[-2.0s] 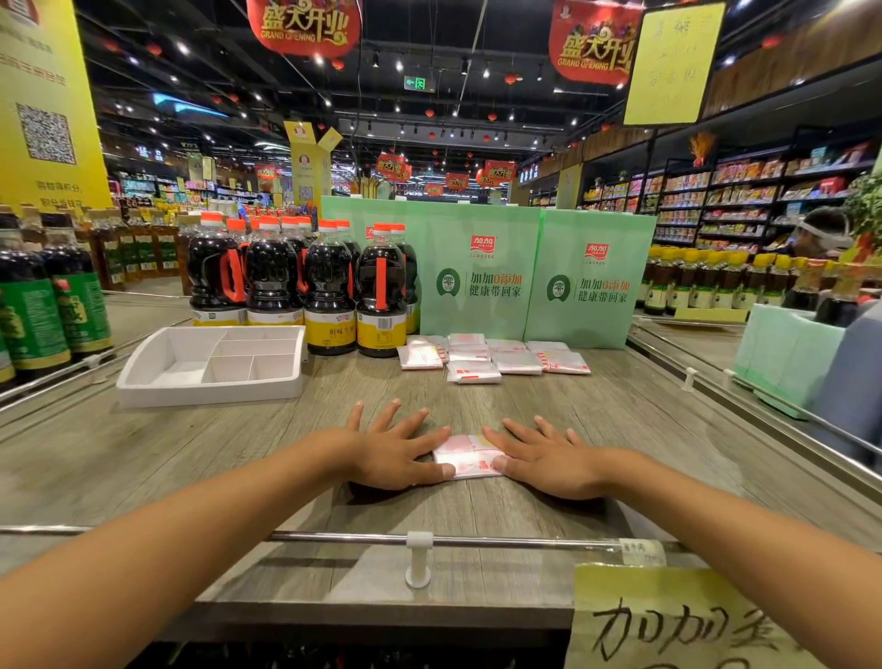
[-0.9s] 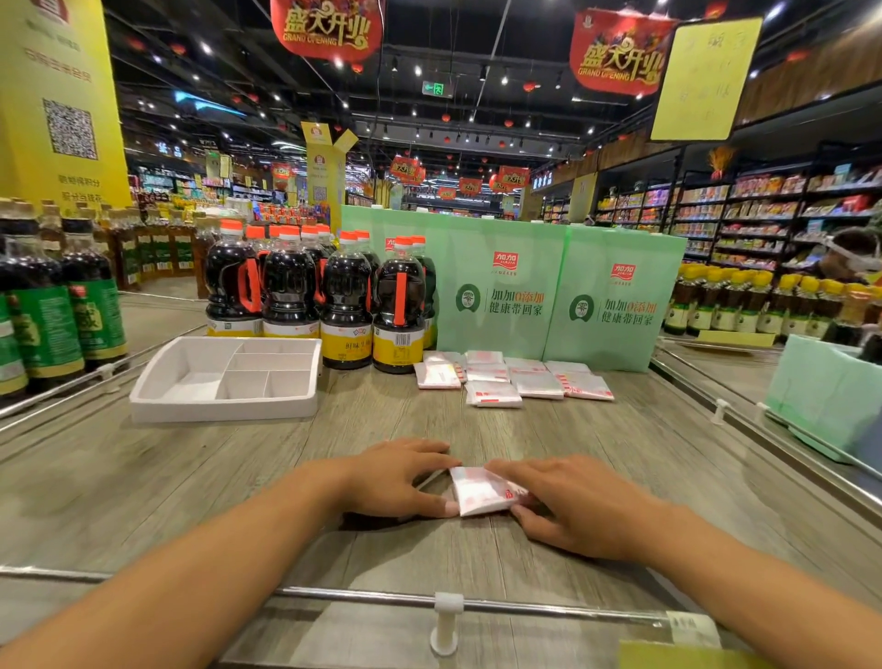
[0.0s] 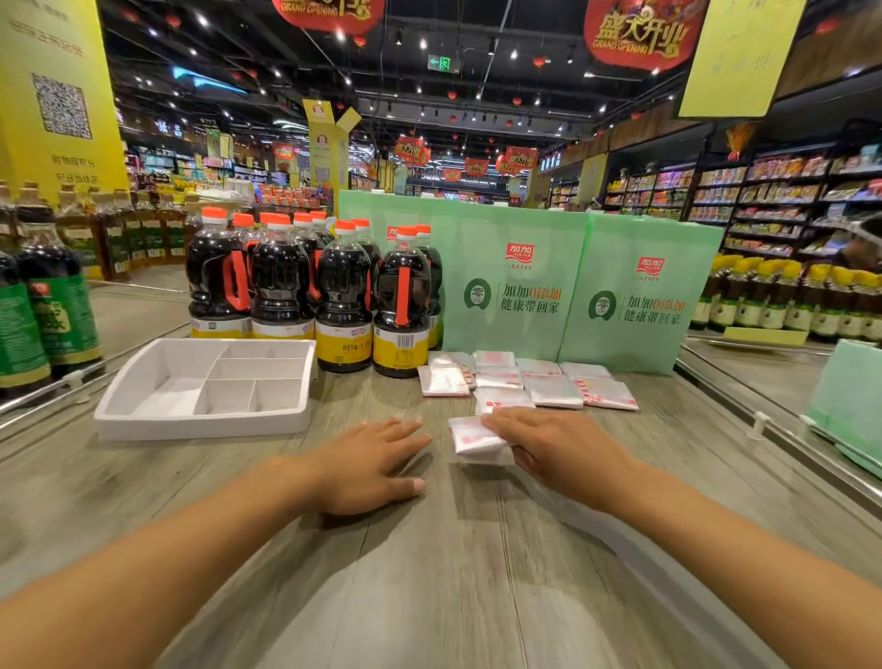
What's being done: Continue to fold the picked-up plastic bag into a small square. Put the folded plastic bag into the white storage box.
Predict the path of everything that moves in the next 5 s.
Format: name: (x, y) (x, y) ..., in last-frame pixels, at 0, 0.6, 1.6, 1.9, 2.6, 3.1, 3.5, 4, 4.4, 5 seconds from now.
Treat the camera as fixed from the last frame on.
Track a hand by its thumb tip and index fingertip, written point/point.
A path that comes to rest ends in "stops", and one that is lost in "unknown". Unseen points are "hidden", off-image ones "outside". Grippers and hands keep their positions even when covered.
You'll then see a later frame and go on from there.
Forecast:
folded white plastic bag with red print: (477, 435) (436, 398) (441, 395) (448, 394) (442, 375) (388, 344) (249, 332) (176, 358) (194, 378) (173, 392)
folded white plastic bag with red print: (503, 400) (503, 400) (503, 400) (503, 400) (490, 394) (432, 345) (342, 333) (279, 347) (271, 361) (185, 334)
left hand: (426, 480)/(436, 429) (420, 471)/(429, 428) (422, 465)/(432, 421) (430, 431)/(437, 387) (427, 400)/(438, 398) (360, 349)/(388, 338) (221, 334)/(247, 322) (147, 363)/(161, 350) (174, 372)/(183, 365) (150, 377)/(157, 329)
right hand: (519, 449)/(485, 423) (465, 414)/(442, 383) (457, 414)/(455, 373) (492, 421)/(485, 377) (506, 402)/(499, 402) (463, 365)/(447, 352) (371, 348)/(352, 332) (313, 363)/(288, 342) (303, 374)/(278, 353) (220, 347)/(197, 330)

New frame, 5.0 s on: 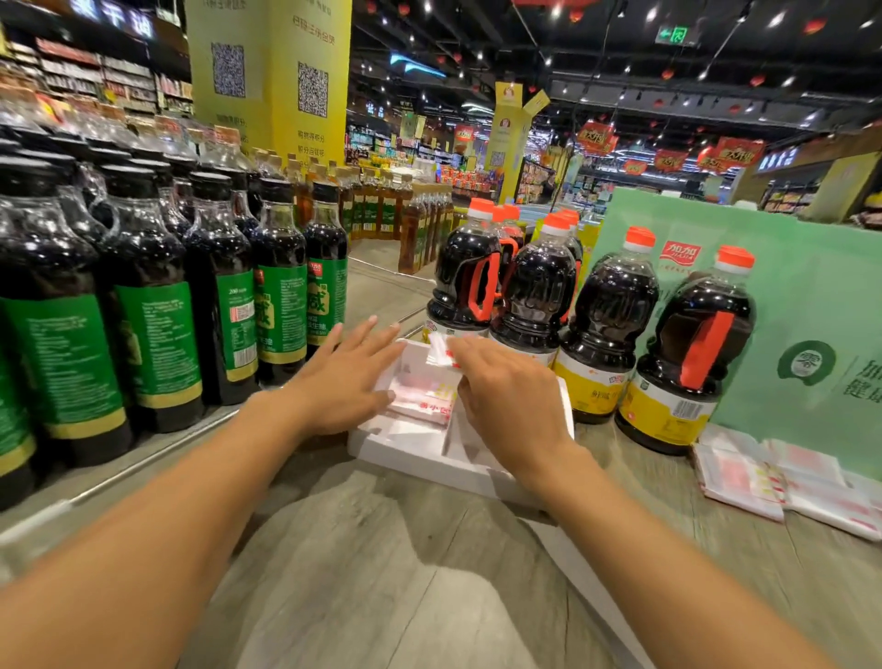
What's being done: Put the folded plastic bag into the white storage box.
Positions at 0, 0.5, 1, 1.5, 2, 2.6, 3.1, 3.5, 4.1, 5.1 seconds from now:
folded white plastic bag with red print: (441, 350) (397, 385) (394, 392) (423, 389) (423, 389) (423, 389) (423, 389) (423, 389) (423, 389) hidden
folded white plastic bag with red and yellow print: (740, 481) (740, 481) (740, 481) (740, 481) (740, 481) (757, 490) (747, 490) (741, 493) (551, 376) (432, 386)
folded white plastic bag with red print: (830, 508) (830, 508) (830, 508) (830, 508) (830, 508) (830, 508) (810, 503) (831, 515) (787, 497) (776, 511)
left hand: (393, 387)/(406, 333) (384, 380)/(394, 334) (382, 384)/(392, 333) (409, 367)/(418, 324) (614, 424)/(628, 397) (762, 502)/(759, 462) (739, 505)/(755, 486) (707, 499)/(747, 491) (522, 391)/(573, 362) (431, 390)/(456, 362)
right hand: (479, 378)/(455, 349) (421, 399)/(413, 357) (403, 400)/(400, 353) (480, 407)/(473, 368) (796, 506)/(788, 454) (843, 528)/(837, 469) (848, 533)/(824, 512) outside/(843, 521) (834, 550)/(800, 497) (828, 570)/(802, 509)

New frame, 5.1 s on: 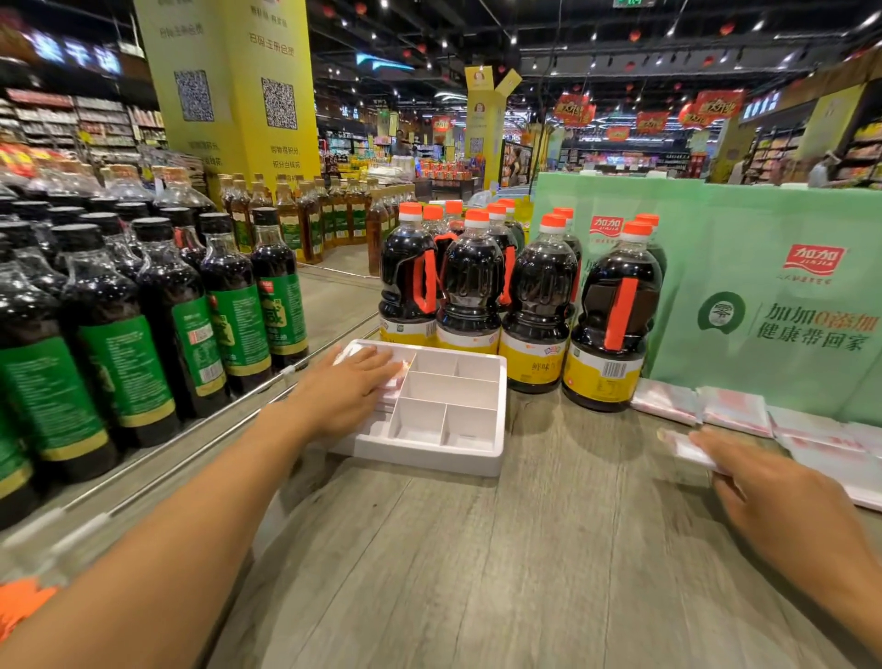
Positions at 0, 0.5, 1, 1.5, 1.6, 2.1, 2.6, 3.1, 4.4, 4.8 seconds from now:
folded white plastic bag with red print: (688, 448) (680, 453) (520, 374) (361, 347) (359, 349) (359, 371) (358, 374) (379, 361) stops
folded white plastic bag with red print: (667, 401) (667, 401) (667, 401) (667, 401) (667, 401) (667, 401) (667, 401) (667, 401) (695, 404) (692, 407)
folded white plastic bag with red print: (735, 410) (735, 410) (735, 410) (735, 410) (735, 410) (735, 410) (735, 410) (735, 410) (715, 404) (711, 409)
left hand: (379, 382)/(402, 354) (378, 378)/(394, 355) (349, 377)/(354, 341) (332, 368)/(347, 337) (332, 368)/(346, 339) (330, 374)/(343, 342) (329, 374)/(342, 343) (382, 368)/(385, 340) (684, 416)/(677, 396) (666, 418)/(675, 411)
right hand: (733, 494)/(707, 443) (721, 499)/(695, 445) (547, 398)/(532, 379) (390, 362)/(376, 353) (384, 358)/(370, 346) (360, 388)/(372, 348) (356, 395)/(371, 354) (504, 394)/(505, 346) (722, 419)/(724, 387) (734, 423)/(727, 417)

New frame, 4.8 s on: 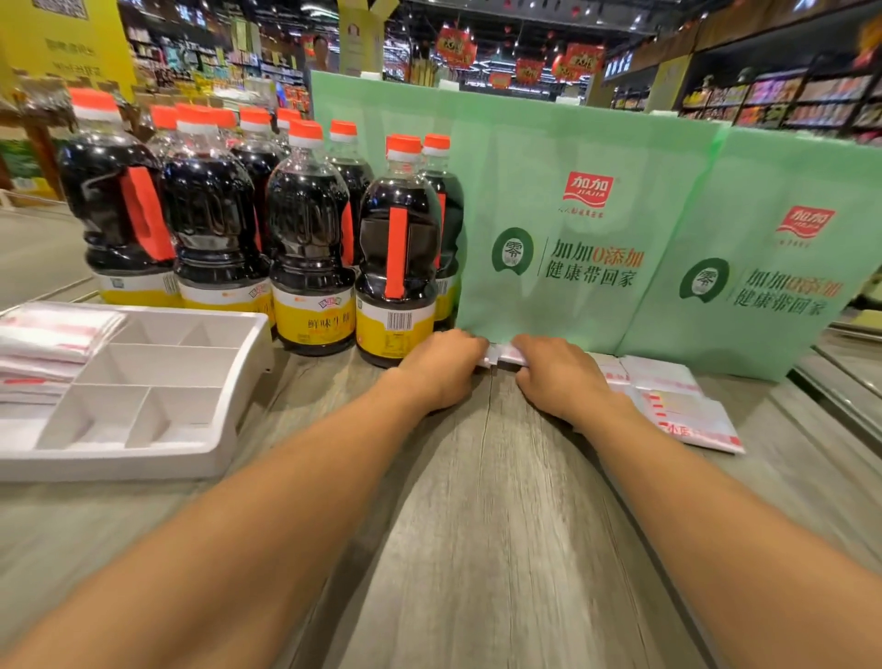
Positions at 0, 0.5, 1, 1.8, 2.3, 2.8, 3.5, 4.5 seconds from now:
folded white plastic bag with red print: (488, 355) (485, 351) (334, 325) (25, 376) (14, 396) outside outside hidden
folded white plastic bag with red print: (511, 355) (524, 350) (443, 347) (243, 374) (227, 372) (173, 367) outside outside
left hand: (463, 369)/(475, 360) (441, 354)/(477, 339) (285, 344)/(339, 313) outside/(18, 362) outside/(43, 366) outside/(49, 387) outside outside
right hand: (527, 368)/(522, 362) (550, 371)/(538, 361) (473, 382)/(454, 341) (293, 397)/(262, 355) (275, 400)/(250, 372) (232, 388)/(210, 367) (62, 363)/(8, 307) outside

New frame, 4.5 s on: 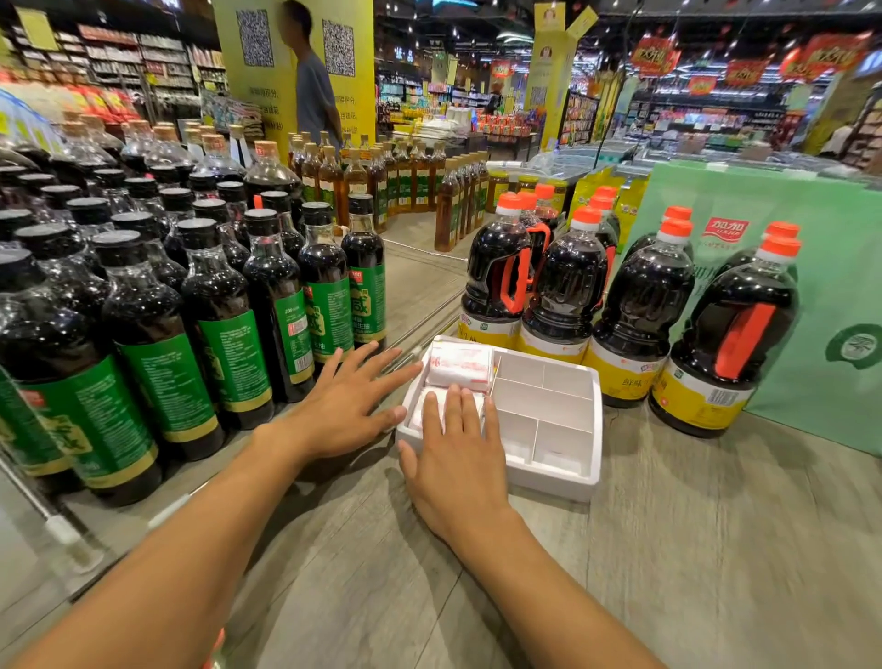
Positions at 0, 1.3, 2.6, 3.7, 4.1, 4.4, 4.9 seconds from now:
folded white plastic bag with red print: (444, 408) (462, 417) stops
folded white plastic bag: outside outside outside (562, 383) (524, 380) (529, 379) (544, 388)
folded white plastic bag with red lettering: outside outside outside (640, 406) (606, 401) (617, 403) (623, 412)
left hand: (406, 404)/(419, 358) (748, 473)/(739, 415) outside (543, 393)/(583, 376) (512, 366)/(535, 359) (527, 357)/(553, 350) (555, 375)/(567, 365)
right hand: (404, 437)/(432, 384) outside outside (677, 439)/(653, 403) (640, 432)/(620, 403) (649, 431)/(629, 398) (655, 438)/(634, 404)

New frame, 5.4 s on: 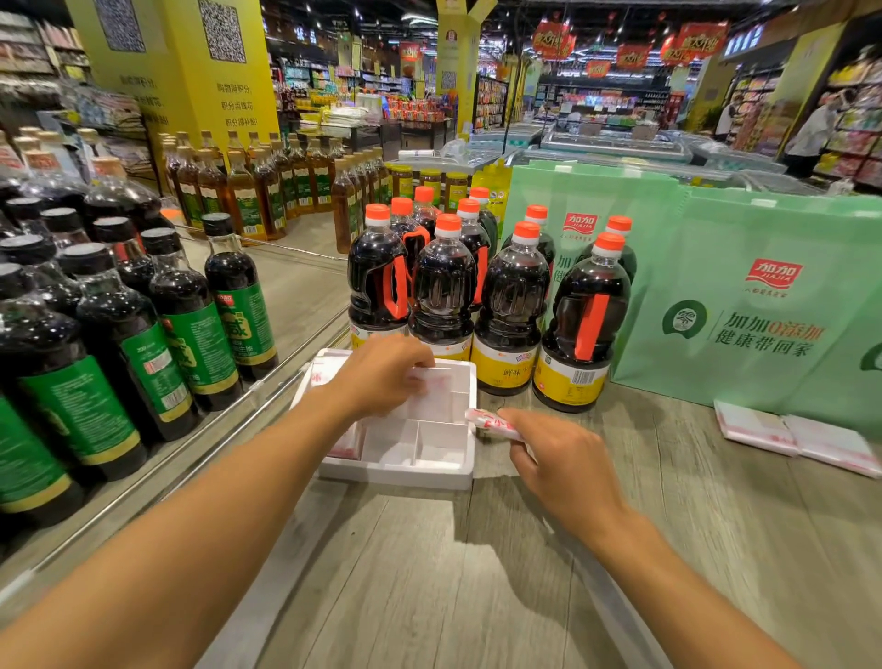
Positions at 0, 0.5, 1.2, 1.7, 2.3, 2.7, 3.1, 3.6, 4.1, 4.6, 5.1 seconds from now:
folded white plastic bag: (427, 393) (410, 390) (405, 381) (401, 374) stops
folded white plastic bag with red lettering: (493, 423) (479, 426) (404, 386) (399, 399) stops
folded white plastic bag with red print: (754, 428) (754, 428) (754, 428) (754, 428) (754, 428) (754, 428) (754, 428) (754, 428) (772, 432) (774, 439) (664, 417)
folded white plastic bag with red print: (831, 444) (831, 444) (831, 444) (831, 444) (831, 444) (831, 444) (831, 444) (831, 444) (805, 435) (824, 426) (715, 421)
left hand: (423, 382)/(428, 373) (394, 378)/(414, 347) (353, 388)/(349, 333) (345, 416)/(343, 361) (350, 415)/(348, 359) (445, 400)/(441, 343) (662, 448)/(650, 393) (787, 452)/(780, 401) (783, 450)/(774, 417) (747, 435)/(753, 432) (624, 418)/(645, 415)
right hand: (521, 444)/(501, 420) (504, 445)/(481, 420) (421, 386)/(408, 360) (419, 406)/(411, 363) (391, 430)/(401, 372) (534, 436)/(543, 384) (776, 491)/(786, 448) (862, 488)/(866, 444) (806, 461)/(813, 429) (867, 448)/(845, 440) (748, 444)/(734, 428)

